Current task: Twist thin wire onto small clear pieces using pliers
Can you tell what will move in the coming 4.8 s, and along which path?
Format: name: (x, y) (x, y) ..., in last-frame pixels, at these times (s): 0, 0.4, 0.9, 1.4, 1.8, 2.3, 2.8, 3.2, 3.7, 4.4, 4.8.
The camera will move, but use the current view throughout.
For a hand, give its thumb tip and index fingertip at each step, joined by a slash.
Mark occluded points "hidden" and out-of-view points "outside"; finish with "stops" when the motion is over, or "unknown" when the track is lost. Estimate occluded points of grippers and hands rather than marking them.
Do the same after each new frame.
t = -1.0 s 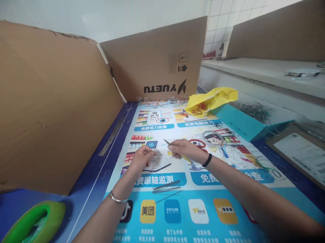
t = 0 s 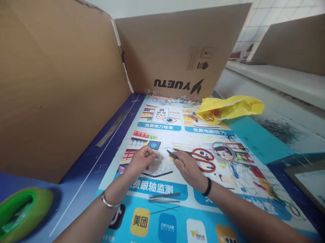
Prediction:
dark needle-nose pliers: (173, 156) (170, 159) (169, 160) (169, 161) (169, 160) (169, 161) (169, 160) (169, 160) (169, 160) stops
left hand: (158, 155)/(153, 157) (156, 154)/(153, 157) (159, 156)/(155, 158) (160, 157)/(155, 159) (159, 157)/(157, 159) (159, 158)/(157, 161) (157, 157)/(159, 160) (161, 159)/(159, 161) (160, 159)/(158, 162) stops
right hand: (173, 159)/(170, 157) (171, 161)/(173, 159) (170, 162)/(173, 162) (169, 163)/(174, 164) stops

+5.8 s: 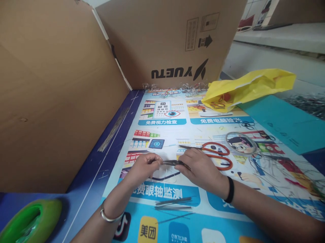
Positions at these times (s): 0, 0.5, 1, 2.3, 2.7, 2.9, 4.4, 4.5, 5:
dark needle-nose pliers: (174, 163) (173, 163) (174, 163) (175, 138) stops
thin wire with small clear piece: (162, 167) (162, 166) (162, 167) (166, 142) (167, 142) (166, 143) stops
left hand: (161, 162)/(162, 165) (161, 163)/(163, 166) (160, 164)/(163, 167) (163, 135)/(166, 137) (166, 135)/(166, 139) (166, 135)/(165, 139) (166, 139)/(167, 141) stops
right hand: (177, 166)/(181, 164) (176, 166)/(181, 165) (176, 167)/(183, 166) (176, 139)/(182, 145) (177, 139)/(182, 146) (177, 139)/(183, 145) (178, 142)/(183, 144) stops

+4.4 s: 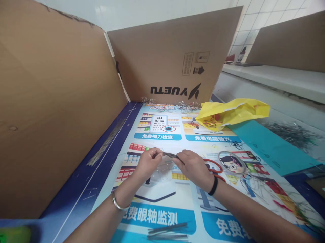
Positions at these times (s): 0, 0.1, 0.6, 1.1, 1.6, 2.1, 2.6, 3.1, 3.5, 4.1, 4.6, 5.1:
dark needle-nose pliers: (172, 156) (172, 156) (173, 155) (173, 155) (172, 156) (172, 156) (173, 155) (174, 156) (174, 153) (173, 153) (170, 161) (170, 163)
thin wire with small clear piece: (164, 161) (164, 161) (164, 161) (164, 161) (164, 160) (164, 161) (165, 162) (164, 164) (167, 160) (163, 159) (152, 161) (158, 160)
left hand: (163, 155)/(163, 158) (163, 154)/(163, 157) (163, 154)/(164, 156) (161, 155)/(164, 155) (161, 155)/(163, 158) (162, 155)/(162, 158) (165, 156)/(164, 159) (164, 157)/(163, 160) (164, 152)/(167, 157) (159, 146)/(161, 150) (139, 137)/(141, 138) (147, 144)/(148, 146)

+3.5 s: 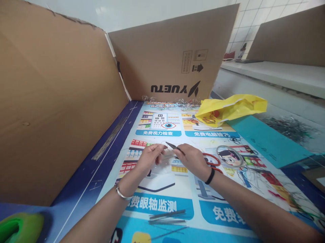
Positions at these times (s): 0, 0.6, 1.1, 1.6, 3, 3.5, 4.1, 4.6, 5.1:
dark needle-nose pliers: (174, 147) (172, 147) (170, 155) (170, 157) (179, 147) stops
thin wire with small clear piece: (166, 154) (163, 152) (153, 155) (158, 154) (164, 149) (163, 151) stops
left hand: (164, 146)/(167, 151) (158, 141)/(161, 145) (140, 133)/(142, 134) (148, 139)/(149, 141) (155, 141)/(156, 144) (156, 143)/(159, 147) (157, 144)/(159, 147) (160, 145)/(161, 148) (164, 148)/(160, 149)
right hand: (175, 150)/(178, 153) (174, 150)/(178, 155) (171, 157)/(177, 157) (170, 155)/(179, 158) (181, 149)/(183, 153) stops

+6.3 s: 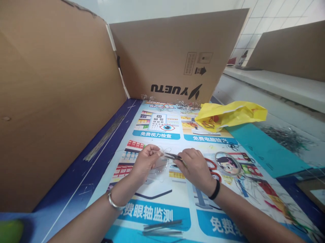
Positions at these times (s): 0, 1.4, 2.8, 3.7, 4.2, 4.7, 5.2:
left hand: (162, 152)/(158, 150) (165, 155)/(160, 155) (163, 157)/(159, 157) (163, 158)/(159, 157) (164, 157)/(160, 155) (166, 159)/(161, 156) (163, 157)/(160, 156)

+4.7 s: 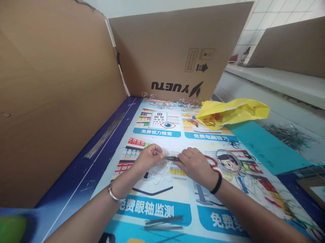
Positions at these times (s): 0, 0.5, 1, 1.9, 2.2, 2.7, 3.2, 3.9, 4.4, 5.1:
left hand: (167, 156)/(162, 153) (165, 154)/(161, 153) (165, 156)/(162, 153) (167, 160)/(163, 157) (168, 160)/(163, 157) (167, 159)/(164, 156) (167, 157)/(163, 154) (163, 151)/(158, 150) stops

